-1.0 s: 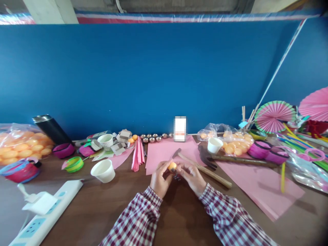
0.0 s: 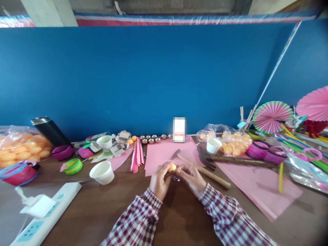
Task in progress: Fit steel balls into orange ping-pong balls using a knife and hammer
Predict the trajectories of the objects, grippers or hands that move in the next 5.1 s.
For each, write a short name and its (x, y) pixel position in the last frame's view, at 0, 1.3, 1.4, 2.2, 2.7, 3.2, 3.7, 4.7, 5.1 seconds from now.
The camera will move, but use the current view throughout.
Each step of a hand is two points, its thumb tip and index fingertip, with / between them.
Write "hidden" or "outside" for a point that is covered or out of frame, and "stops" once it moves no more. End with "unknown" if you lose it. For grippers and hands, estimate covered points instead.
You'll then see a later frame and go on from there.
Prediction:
orange ping-pong ball with shiny steel top: (172, 168) (173, 169) (173, 168) (161, 163) (158, 161) (157, 161) (159, 161) (157, 162) (157, 163)
small wooden-handled hammer: (201, 169) (201, 169) (201, 169) (198, 168) (192, 167) (191, 170) (189, 172) stops
left hand: (171, 174)/(173, 162) (177, 176)/(174, 161) (176, 174)/(174, 161) (163, 163)/(161, 158) (161, 164)/(157, 156) (160, 163)/(156, 155) (162, 165)/(158, 156) stops
right hand: (179, 171)/(179, 174) (180, 169)/(176, 164) (180, 170)/(176, 164) (196, 166)/(189, 161) (189, 167)/(185, 160) (185, 170)/(182, 158) (185, 172)/(180, 160) stops

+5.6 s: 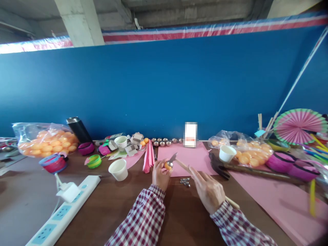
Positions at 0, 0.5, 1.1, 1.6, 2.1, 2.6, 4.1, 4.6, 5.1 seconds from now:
orange ping-pong ball with shiny steel top: (169, 166) (168, 165) (167, 164) (169, 165) (169, 166) (171, 164) (178, 166) stops
small wooden-handled hammer: (200, 178) (199, 177) (211, 176) (212, 179) stops
left hand: (172, 170)/(170, 160) (171, 169)/(168, 160) (171, 167)/(167, 159) (174, 169)/(169, 159) (174, 170)/(170, 160) (172, 165)/(170, 159) (179, 170)/(176, 163) stops
right hand: (195, 177)/(191, 165) (195, 178)/(191, 166) (203, 172)/(197, 161) (197, 175)/(192, 172) (191, 186)/(190, 187) (190, 173)/(189, 176) (184, 168)/(182, 171) stops

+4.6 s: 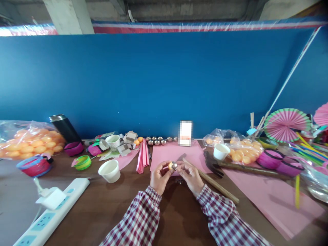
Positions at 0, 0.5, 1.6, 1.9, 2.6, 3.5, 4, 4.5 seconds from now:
left hand: (174, 170)/(171, 163) (174, 170)/(171, 162) (174, 170)/(172, 161) (174, 171)/(173, 162) (172, 169)/(173, 162) (169, 165)/(173, 165) (171, 168)/(174, 165) (171, 168)/(174, 166)
right hand: (178, 169)/(177, 171) (178, 169)/(177, 172) (178, 170)/(175, 163) (178, 170)/(175, 163) (177, 170)/(177, 161) (176, 172)/(175, 163) (175, 173)/(174, 164) (176, 174)/(176, 167)

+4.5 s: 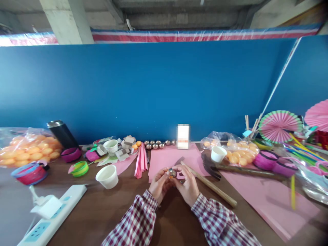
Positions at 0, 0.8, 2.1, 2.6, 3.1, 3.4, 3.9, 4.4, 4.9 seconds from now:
orange ping-pong ball with shiny steel top: (172, 174) (160, 166) (159, 167) (160, 168) (160, 166) (161, 168) (161, 167) (162, 168) (163, 169)
small wooden-handled hammer: (204, 180) (204, 178) (193, 181) stops
left hand: (169, 172)/(172, 170) (164, 170)/(160, 161) (164, 171)/(161, 163) (164, 171)/(161, 164) (164, 171)/(160, 162) (160, 167)/(159, 163) (161, 168)/(160, 162) (162, 169)/(161, 162) (164, 170)/(163, 162)
right hand: (174, 178)/(173, 170) (195, 174)/(195, 172) (189, 178)/(181, 165) (190, 179)/(180, 166) (190, 177)/(183, 164) stops

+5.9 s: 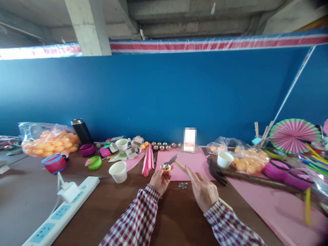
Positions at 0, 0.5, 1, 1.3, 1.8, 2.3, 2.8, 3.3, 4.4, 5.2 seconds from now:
orange ping-pong ball with shiny steel top: (167, 167) (166, 169) (167, 167) (167, 167) (165, 168) (165, 169) (166, 168) (166, 167) (166, 176) (165, 180)
small wooden-handled hammer: (197, 180) (195, 181) (199, 177) (198, 179) (199, 179) (196, 181) (196, 181) (199, 178) (209, 182) (209, 183)
left hand: (163, 165)/(167, 166) (162, 166)/(166, 168) (166, 167)/(166, 167) (164, 166)/(166, 167) (162, 166)/(166, 166) (162, 167)/(167, 167) (162, 166)/(167, 167) (163, 166)/(166, 162) (165, 175)/(165, 174) (162, 176)/(164, 177)
right hand: (194, 178)/(188, 165) (192, 180)/(185, 167) (195, 176)/(192, 163) (193, 177)/(189, 164) (193, 177)/(189, 163) (191, 179)/(186, 165) (191, 178)/(187, 165) (194, 177)/(190, 163) (204, 176)/(196, 168) (179, 187)/(177, 184)

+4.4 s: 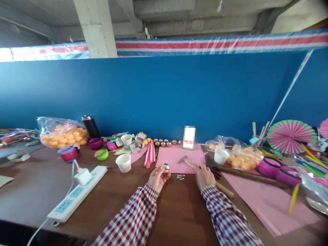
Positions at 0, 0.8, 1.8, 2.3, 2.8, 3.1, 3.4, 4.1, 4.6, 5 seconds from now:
left hand: (164, 167)/(165, 166) (161, 167)/(164, 168) (167, 163)/(170, 163) stops
right hand: (200, 170)/(193, 162) (177, 178)/(175, 176) (189, 177)/(183, 177) (190, 178)/(183, 177) (190, 177)/(184, 178) (189, 178)/(182, 180) (191, 175)/(184, 177) (190, 176)/(183, 179) (193, 173)/(186, 172) (188, 177)/(180, 172)

